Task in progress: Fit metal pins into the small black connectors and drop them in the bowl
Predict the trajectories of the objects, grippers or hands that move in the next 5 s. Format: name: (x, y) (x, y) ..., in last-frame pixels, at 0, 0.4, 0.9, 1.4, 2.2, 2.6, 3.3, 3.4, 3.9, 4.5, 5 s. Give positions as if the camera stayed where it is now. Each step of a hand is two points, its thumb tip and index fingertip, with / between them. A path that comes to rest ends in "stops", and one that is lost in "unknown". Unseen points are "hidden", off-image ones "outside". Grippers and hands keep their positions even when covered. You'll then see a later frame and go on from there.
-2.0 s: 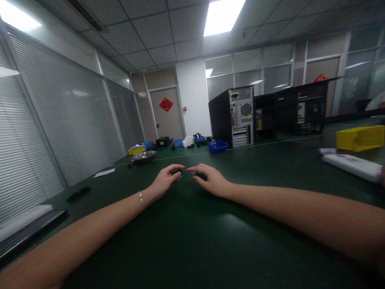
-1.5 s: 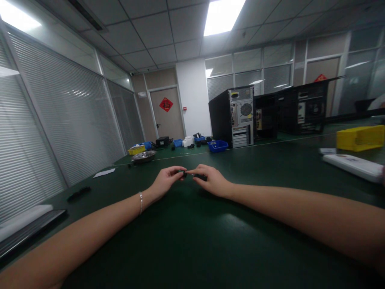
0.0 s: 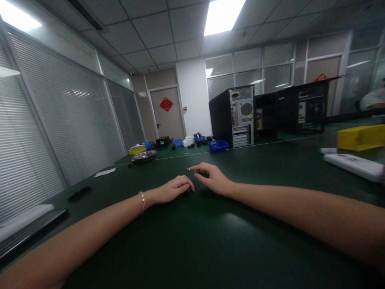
small dark-handled screwdriver: (201, 173) (200, 173) (203, 186) (203, 182) (199, 171) (200, 172) (200, 172) (200, 172) (197, 176) (197, 177) (200, 173)
small black connector: (188, 189) (185, 190) (184, 190) (185, 190) (188, 180) (188, 180) (188, 178) (188, 178) (187, 173) (118, 160) (137, 162)
left hand: (190, 186)/(194, 192) (188, 185)/(191, 184) (185, 199)/(189, 187) (185, 198)/(190, 187) (190, 190)/(194, 175) (192, 190)/(193, 176) (192, 190)/(192, 175) (192, 190)/(192, 175) (189, 174)/(192, 167) (118, 160)/(122, 160) (138, 161)/(141, 161)
right hand: (197, 176)/(190, 170) (196, 177)/(192, 173) (207, 198)/(203, 195) (204, 194)/(201, 188) (194, 185)/(193, 175) (193, 185)/(193, 175) (193, 183)/(192, 174) (193, 183)/(192, 174) (193, 183)/(190, 176) (194, 184)/(192, 179) (195, 180)/(195, 174)

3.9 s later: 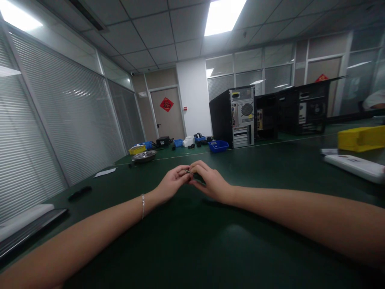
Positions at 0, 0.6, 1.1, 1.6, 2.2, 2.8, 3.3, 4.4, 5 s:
small black connector: (188, 173) (119, 160) (138, 162) (181, 175) (185, 177) (185, 178) (185, 179) (177, 174) (176, 179)
left hand: (190, 174)/(193, 167) (119, 160)/(123, 160) (139, 161)/(142, 161) (182, 175)/(185, 173) (187, 180)/(190, 173) (186, 179)/(189, 174) (186, 179)/(188, 174) (182, 178)/(179, 171) (177, 181)/(182, 177)
right hand: (194, 183)/(191, 176) (195, 185)/(192, 180) (196, 180)/(196, 175) (198, 183)/(190, 176) (198, 184)/(189, 176) (198, 184)/(188, 176) (197, 184)/(188, 176) (193, 178)/(187, 172) (185, 181)/(180, 174)

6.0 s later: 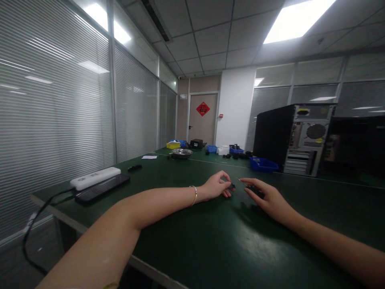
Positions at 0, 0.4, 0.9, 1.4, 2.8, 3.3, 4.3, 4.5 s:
small dark-handled screwdriver: (254, 189) (257, 189) (264, 192) (264, 192) (268, 190) (265, 197) (268, 192) (266, 194)
small black connector: (232, 186) (235, 186) (242, 187) (244, 186) (247, 196) (248, 196) (256, 189) (257, 192)
left hand: (233, 184)/(231, 182) (237, 184)/(233, 182) (246, 189)/(246, 185) (247, 189)/(249, 185) (259, 206)/(252, 195) (253, 205)/(251, 193) (261, 198)/(258, 189) (261, 194)/(257, 189)
right hand: (247, 191)/(241, 181) (251, 191)/(244, 181) (258, 195)/(249, 186) (259, 196)/(250, 188) (262, 192)/(255, 188) (264, 210)/(257, 203) (259, 197)/(257, 189) (259, 198)/(256, 191)

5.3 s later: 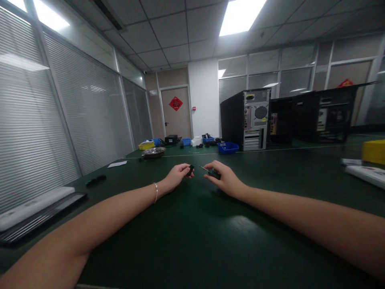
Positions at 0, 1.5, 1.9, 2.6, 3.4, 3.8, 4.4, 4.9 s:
small black connector: (191, 169) (197, 173) (197, 174) (196, 172) (193, 172) (193, 172) stops
left hand: (192, 168)/(195, 171) (197, 174)/(200, 171) (198, 175)/(200, 172) (196, 173)/(199, 170) (197, 177)/(196, 167) stops

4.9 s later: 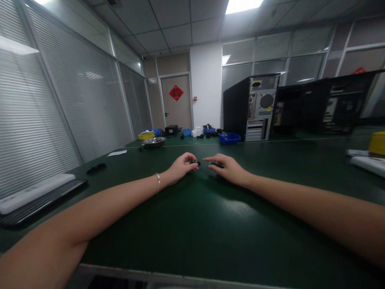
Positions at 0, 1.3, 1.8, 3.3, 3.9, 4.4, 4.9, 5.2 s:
small black connector: (197, 163) (195, 162) (198, 176) (201, 166) (202, 165) (163, 154) (130, 144) (178, 153)
left hand: (199, 165)/(198, 161) (195, 159)/(196, 159) (201, 167)/(205, 169) (203, 175)/(204, 163) (203, 168)/(203, 162) unknown

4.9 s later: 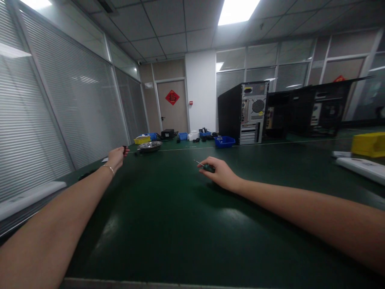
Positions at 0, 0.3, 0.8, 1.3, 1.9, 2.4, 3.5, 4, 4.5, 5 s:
small black connector: (125, 149) (173, 157) (194, 168) (194, 170) (194, 168) (192, 168) (194, 168) (194, 166) (192, 164) (177, 157)
left hand: (149, 144)/(152, 143) (179, 158)/(180, 156) (195, 171)/(198, 167) (196, 172)/(199, 170) (195, 170)/(196, 166) (194, 168)/(195, 163) (195, 168)/(197, 164) (194, 166)/(196, 162) (192, 163)/(194, 161) (183, 161)/(182, 157)

